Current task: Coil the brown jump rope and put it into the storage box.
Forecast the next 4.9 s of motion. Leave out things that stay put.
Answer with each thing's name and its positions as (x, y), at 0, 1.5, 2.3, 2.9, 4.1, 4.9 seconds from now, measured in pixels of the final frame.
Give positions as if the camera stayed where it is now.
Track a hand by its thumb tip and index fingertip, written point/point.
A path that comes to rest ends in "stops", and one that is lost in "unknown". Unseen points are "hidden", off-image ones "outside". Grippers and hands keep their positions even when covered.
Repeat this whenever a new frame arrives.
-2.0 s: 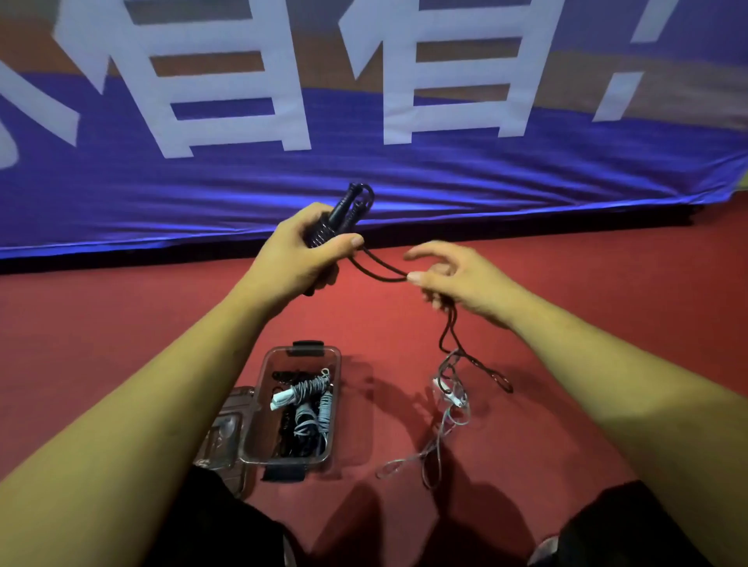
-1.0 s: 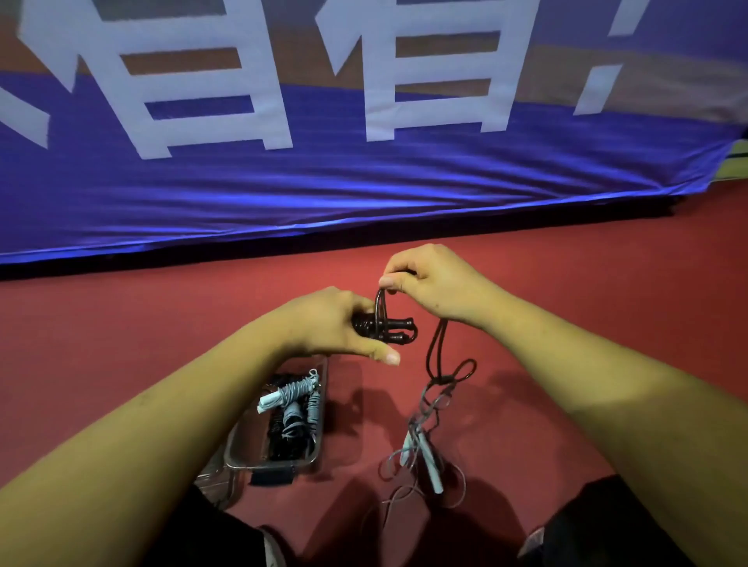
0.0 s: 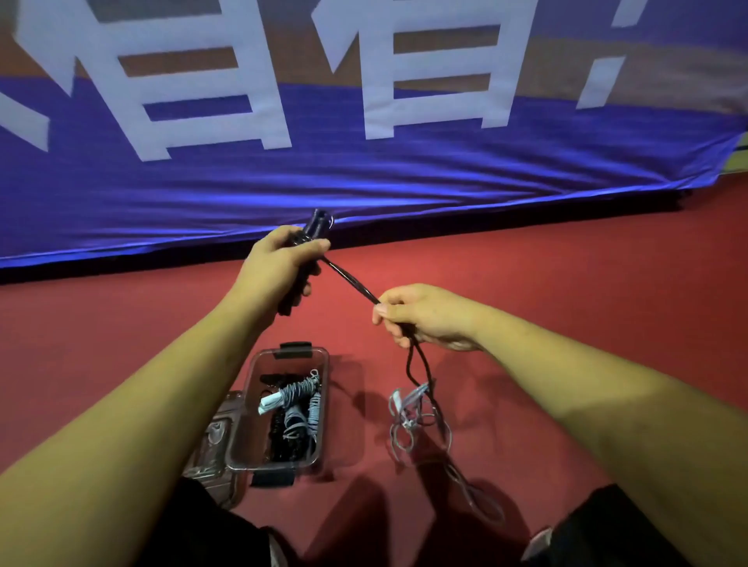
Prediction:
dark brown jump rope: (306, 255) (325, 255) (277, 236) (304, 246) (316, 272) (368, 274)
gray jump rope with white handles: (415, 421) (393, 429) (380, 420) (355, 405) (404, 428) (422, 412)
left hand: (328, 243)/(319, 241) (327, 202)/(333, 228) (282, 184)/(288, 205) (310, 199)/(315, 220) (333, 279)/(318, 258) (398, 278)/(380, 291)
right hand: (379, 308)/(378, 324) (382, 339)/(393, 344) (420, 376)/(436, 395) (373, 331)/(369, 329) (355, 302)/(361, 318) (394, 258)/(400, 281)

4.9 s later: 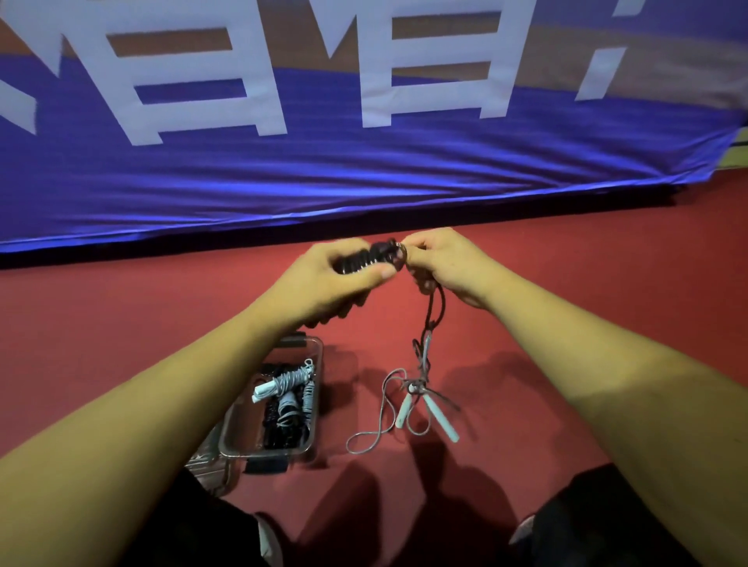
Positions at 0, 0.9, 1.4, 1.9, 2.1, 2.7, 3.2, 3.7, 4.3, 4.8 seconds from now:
dark brown jump rope: (362, 262) (292, 239) (296, 245) (307, 240) (306, 241) (293, 240) (276, 303) (277, 256) (320, 213) (270, 267)
gray jump rope with white handles: (415, 400) (363, 392) (385, 367) (353, 383) (357, 371) (354, 357) (335, 316) (369, 322) (394, 384) (366, 341)
left hand: (392, 266)/(374, 279) (310, 195)/(304, 218) (309, 189)/(320, 216) (305, 179)/(323, 210) (301, 179)/(325, 211) (291, 184)/(314, 215) (297, 278)/(287, 301) (302, 230)/(286, 250) (349, 181)/(350, 191) (294, 256)/(276, 272)
right hand: (389, 247)/(395, 270) (385, 288)/(383, 303) (389, 282)/(384, 293) (382, 277)/(376, 290) (375, 286)/(367, 269) (373, 275)/(373, 246) (412, 211)/(408, 183) (434, 271)/(430, 280) (338, 311)/(337, 318) (350, 249)/(348, 268)

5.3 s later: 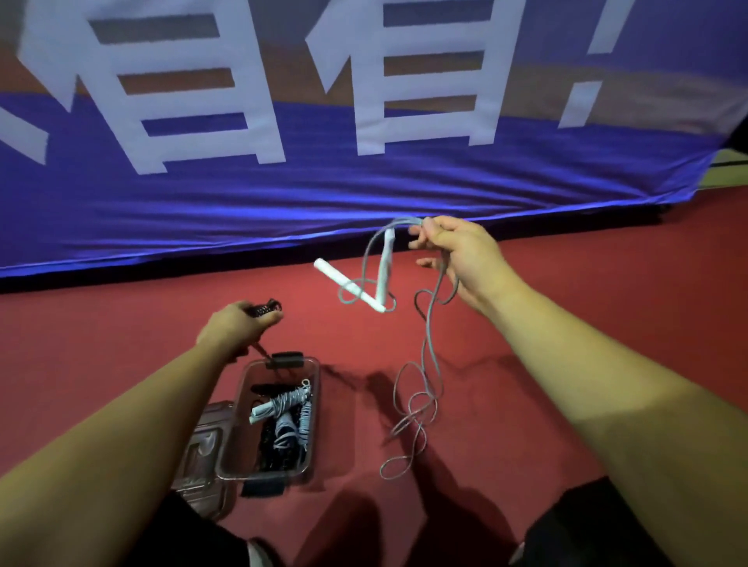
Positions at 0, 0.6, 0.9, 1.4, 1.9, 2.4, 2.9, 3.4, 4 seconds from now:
dark brown jump rope: (257, 316) (317, 289) (297, 297) (336, 302) (368, 314) (344, 293) (348, 346) (354, 321) (350, 307)
gray jump rope with white handles: (403, 310) (406, 433) stops
left hand: (284, 312)/(261, 319) (342, 236)/(363, 281) (322, 249)/(322, 277) (334, 320)/(329, 295) (390, 335)/(383, 330) (362, 306)/(353, 303) (341, 367)/(342, 356) (352, 338)/(364, 310) (382, 282)/(378, 296)
right hand: (421, 226)/(419, 242) (347, 335)/(344, 329) (359, 307)/(359, 314) (358, 304)/(362, 305) (382, 280)/(392, 290) (368, 298)/(386, 315) (360, 359)/(369, 354) (352, 291)/(368, 317) (369, 268)/(384, 286)

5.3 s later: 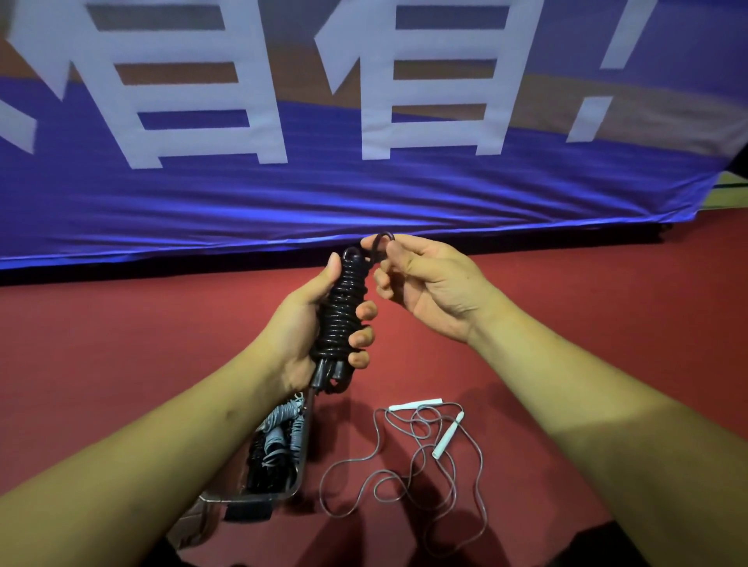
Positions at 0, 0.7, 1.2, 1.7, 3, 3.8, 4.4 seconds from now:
dark brown jump rope: (341, 316) (343, 325) (347, 335) (346, 341) (343, 331) (353, 330) (354, 337)
left hand: (343, 256)/(380, 275) (354, 261)/(382, 289) (363, 270)/(392, 284) (375, 280)/(394, 293) (358, 276)/(377, 308) (361, 262)/(387, 298) (370, 277)/(381, 311)
right hand: (385, 249)/(362, 246) (385, 252)/(378, 251) (384, 266)/(382, 271) (392, 268)/(374, 269) (391, 254)/(380, 249) (389, 257)/(398, 253) (395, 282)/(383, 289)

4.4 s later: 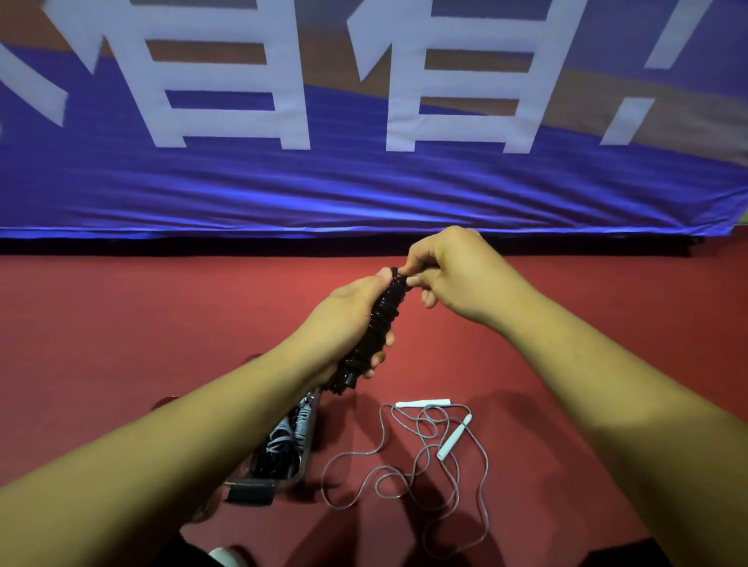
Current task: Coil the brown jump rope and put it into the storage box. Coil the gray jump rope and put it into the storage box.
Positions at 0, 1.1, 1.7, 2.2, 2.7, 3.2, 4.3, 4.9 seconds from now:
dark brown jump rope: (370, 331) (362, 320) (344, 327) (341, 354) (279, 375) (284, 407) (291, 430) (291, 430)
gray jump rope with white handles: (417, 461) (417, 461) (417, 461) (417, 461) (417, 461) (417, 461) (442, 431) (442, 428)
left hand: (391, 269)/(400, 306) (385, 259)/(401, 297) (378, 266)/(387, 313) (362, 302)/(375, 336) (291, 374)/(288, 364) (293, 411)/(278, 399) (382, 362)/(378, 369) (381, 345)/(364, 357)
right hand: (416, 277)/(404, 284) (393, 264)/(398, 265) (383, 267)/(380, 276) (380, 287)/(379, 286) (346, 331)/(343, 333) (358, 451)/(360, 426) (461, 292)/(452, 298) (456, 386)/(483, 362)

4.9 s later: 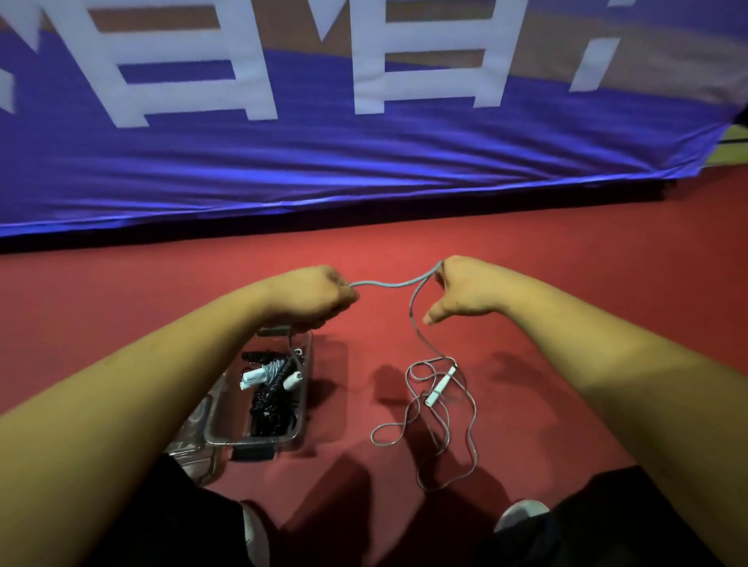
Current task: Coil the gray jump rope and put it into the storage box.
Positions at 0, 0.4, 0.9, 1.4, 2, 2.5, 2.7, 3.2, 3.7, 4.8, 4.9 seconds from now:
gray jump rope with white handles: (421, 368) (422, 366) (420, 351) (420, 344) (398, 349) (399, 333) (386, 319) (362, 302) (347, 317) (385, 327) (377, 320)
left hand: (354, 294)/(337, 305) (370, 309)/(353, 315) (335, 298)/(332, 303) (396, 301)/(405, 274) (372, 220)/(371, 230) (353, 233)/(342, 244) (411, 293)/(416, 296) (345, 198)/(354, 204) (314, 192)/(321, 194) (404, 290)/(399, 299) (390, 258)/(390, 264)
right hand: (427, 325)/(451, 301) (428, 303)/(430, 263) (457, 198)/(458, 219) (433, 206)/(436, 202) (390, 202)/(382, 225) (389, 246)/(386, 258) (404, 190)/(399, 193) (360, 297)/(353, 301) (352, 310)/(368, 309) (429, 188)/(411, 207) (410, 199)/(396, 230)

